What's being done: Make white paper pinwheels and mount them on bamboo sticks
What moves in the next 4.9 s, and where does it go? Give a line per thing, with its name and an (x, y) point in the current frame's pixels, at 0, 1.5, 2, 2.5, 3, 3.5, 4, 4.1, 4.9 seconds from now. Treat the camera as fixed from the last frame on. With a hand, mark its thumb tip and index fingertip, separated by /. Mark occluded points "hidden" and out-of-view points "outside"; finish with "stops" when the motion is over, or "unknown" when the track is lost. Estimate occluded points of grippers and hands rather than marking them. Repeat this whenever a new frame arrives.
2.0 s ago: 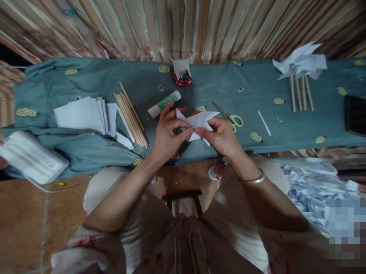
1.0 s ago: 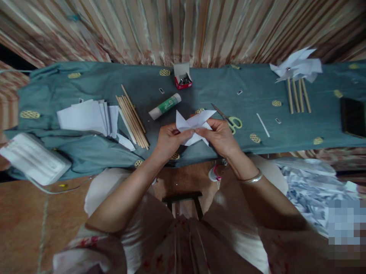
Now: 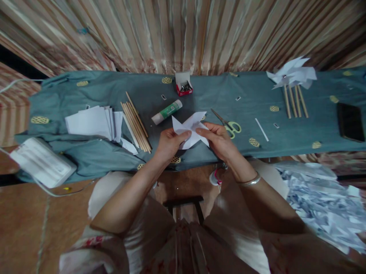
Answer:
white paper pinwheel: (191, 130) (173, 122) (155, 109) (149, 104) (149, 104) (152, 100) (160, 97) (162, 96) (183, 101)
left hand: (195, 133)/(189, 134) (174, 126)/(172, 125) (155, 113)/(153, 113) (150, 107)/(150, 109) (149, 107)/(150, 108) (153, 103)/(152, 106) (163, 99)/(159, 102) (165, 98)/(160, 102) (184, 105)/(182, 104)
right hand: (194, 130)/(194, 132) (187, 116)/(186, 118) (187, 84)/(184, 88) (183, 86)/(181, 87) (185, 86)/(185, 89) (184, 86)/(182, 89) (183, 84)/(181, 90) (187, 84)/(184, 90) (200, 130)/(196, 132)

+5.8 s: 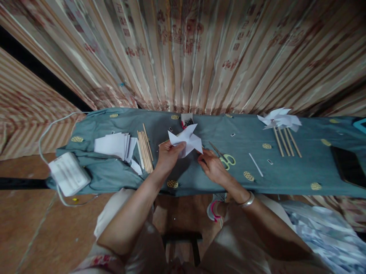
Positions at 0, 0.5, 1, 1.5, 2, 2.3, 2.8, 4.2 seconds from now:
white paper pinwheel: (186, 141) (186, 141) (193, 147) (197, 151) (196, 151) (196, 153) stops
left hand: (187, 143)/(185, 143) (187, 144)/(185, 143) (195, 150)/(191, 149) (203, 154)/(199, 151) (202, 154)/(197, 153) stops
right hand: (200, 161)/(197, 163) (202, 160)/(200, 163) (206, 155)/(206, 155) (203, 156)/(202, 157) (202, 156)/(202, 157) (201, 157)/(202, 158) stops

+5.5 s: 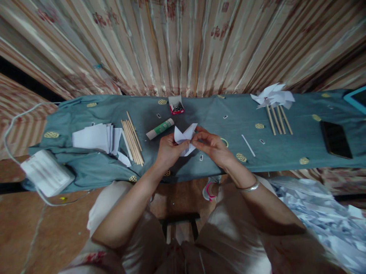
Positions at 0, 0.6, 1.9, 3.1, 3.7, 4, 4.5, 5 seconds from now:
right hand: (190, 143)/(193, 145) (191, 143)/(196, 133) (191, 142)/(192, 133) (189, 140)/(193, 132) (188, 140)/(193, 134) stops

